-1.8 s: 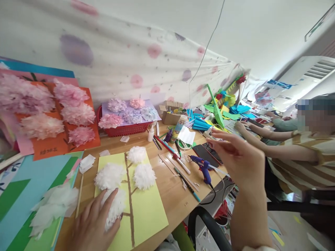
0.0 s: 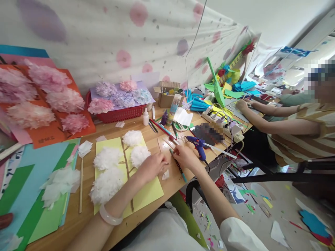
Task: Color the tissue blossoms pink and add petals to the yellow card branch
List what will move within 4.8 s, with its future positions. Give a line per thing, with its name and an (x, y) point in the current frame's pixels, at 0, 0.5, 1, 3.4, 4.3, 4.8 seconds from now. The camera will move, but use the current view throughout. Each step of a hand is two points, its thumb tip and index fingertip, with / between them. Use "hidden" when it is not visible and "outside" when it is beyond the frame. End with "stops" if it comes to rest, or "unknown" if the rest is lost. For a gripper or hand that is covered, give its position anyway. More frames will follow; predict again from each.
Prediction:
teal and black craft knife: (178, 167) (177, 155) (177, 155) (181, 143) (177, 141) (174, 154)
left hand: (165, 161)/(164, 164) (168, 167)/(169, 166) (155, 145)/(159, 145) (164, 147)/(168, 138) (164, 130)/(163, 129) (161, 124)/(160, 124)
right hand: (176, 154)/(174, 154) (182, 152)/(180, 152) (174, 152)/(171, 148) (185, 148)/(184, 150) (176, 150)/(176, 153) (177, 161)/(176, 163)

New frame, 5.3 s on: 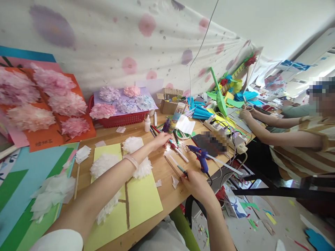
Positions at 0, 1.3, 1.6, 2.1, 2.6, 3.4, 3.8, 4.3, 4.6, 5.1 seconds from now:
teal and black craft knife: (180, 168) (189, 162) (183, 151) (178, 144) (183, 147) (161, 151) (159, 152) (163, 157) stops
small white tissue scrap: (175, 181) (175, 181) (175, 181) (175, 181) (175, 181) (175, 181) (175, 181) (175, 181) (166, 181) (152, 178)
right hand: (184, 176)/(185, 182) (189, 169)/(188, 170) (186, 156)/(185, 154) (178, 151)/(179, 153) (175, 144)/(173, 146) (158, 157)/(154, 147) (156, 159)/(154, 167) (177, 181)/(173, 168) (166, 180)/(165, 183) (153, 177)/(152, 170)

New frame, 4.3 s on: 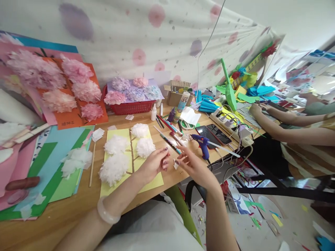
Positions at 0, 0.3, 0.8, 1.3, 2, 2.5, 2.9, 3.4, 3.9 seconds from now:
small white tissue scrap: (176, 165) (168, 161) (156, 155) (155, 151) (151, 148) hidden hidden hidden hidden
left hand: (171, 150)/(169, 156) (149, 151)/(151, 150) (144, 149)/(145, 148) (145, 154)/(145, 152) (141, 156)/(150, 150) (131, 158)/(131, 150) (150, 155)/(156, 146) (118, 146)/(111, 151) (133, 153)/(141, 152)
right hand: (177, 159)/(175, 149) (168, 161)/(167, 163) (157, 154)/(156, 148) (155, 147)/(156, 147) (152, 150)/(153, 146) (161, 142)/(165, 140) (154, 150)/(151, 147) (169, 149)/(160, 146) (141, 150)/(136, 153)

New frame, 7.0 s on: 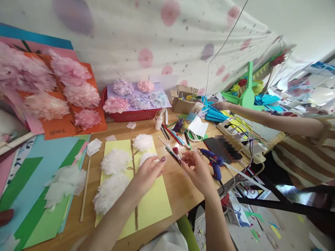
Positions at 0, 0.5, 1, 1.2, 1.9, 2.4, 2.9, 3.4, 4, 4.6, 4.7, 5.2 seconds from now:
white makeup brush with red bristles: (179, 156) (196, 185) (211, 174) (206, 171) (185, 162) (172, 168) (157, 176) (151, 171) (125, 177) (125, 185) (124, 185) (182, 190)
left hand: (166, 159)/(163, 160) (183, 140)/(183, 147) (196, 155)/(193, 162) (192, 160)/(194, 166) (182, 157)/(186, 162) (187, 153)/(188, 162) (175, 140)/(185, 154) (158, 138)/(170, 144) (134, 133)/(128, 153) (132, 137)/(126, 156) (132, 137)/(127, 159) (145, 131)/(141, 150)
right hand: (182, 160)/(183, 157) (196, 179)/(201, 181) (211, 170)/(207, 159) (206, 169)/(200, 157) (182, 159)/(179, 156) (185, 155)/(177, 155) (171, 172)/(164, 166) (201, 143)/(202, 153) (202, 123)/(198, 119) (138, 164)/(152, 170) (129, 184)/(141, 192) (178, 183)/(173, 191)

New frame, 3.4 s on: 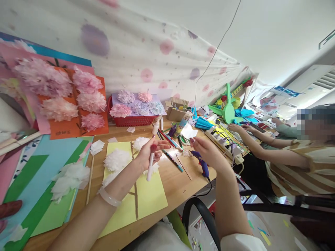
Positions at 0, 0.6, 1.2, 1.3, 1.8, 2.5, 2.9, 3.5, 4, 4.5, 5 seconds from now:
white makeup brush with red bristles: (151, 162) (136, 162) (138, 165) (138, 164) (174, 173) (208, 151) (189, 152) (150, 169) (152, 133) (152, 131) (147, 130)
left hand: (156, 138)/(166, 142) (138, 131)/(135, 146) (137, 134)/(133, 148) (138, 134)/(133, 150) (147, 131)/(143, 146) (163, 138)/(180, 144) (165, 150)/(173, 150) (144, 173)/(145, 165) (123, 199)/(124, 177) (123, 198)/(113, 175) (121, 195)/(112, 171)
right hand: (190, 139)/(191, 148) (190, 123)/(188, 121) (144, 152)/(154, 159) (136, 169)/(144, 178) (173, 169)/(170, 178) (199, 147)/(194, 144) (179, 153)/(174, 158) (158, 161)/(161, 168) (149, 127)/(153, 136) (143, 128)/(142, 126) (140, 130)/(140, 128)

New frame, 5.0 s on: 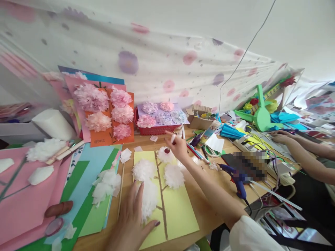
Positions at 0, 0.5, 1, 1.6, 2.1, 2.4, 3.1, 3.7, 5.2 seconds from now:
white makeup brush with red bristles: (172, 142) (174, 143) (177, 142) (171, 149) (167, 153) (165, 157) (159, 156) (168, 142) (184, 153)
right hand: (165, 141)/(164, 139) (168, 140)/(166, 141) (169, 144)/(172, 147) (166, 149)/(171, 150) (163, 150)/(169, 152) (161, 152)/(167, 154) (157, 152)/(161, 154) (162, 148)/(168, 152) (177, 153)/(179, 154)

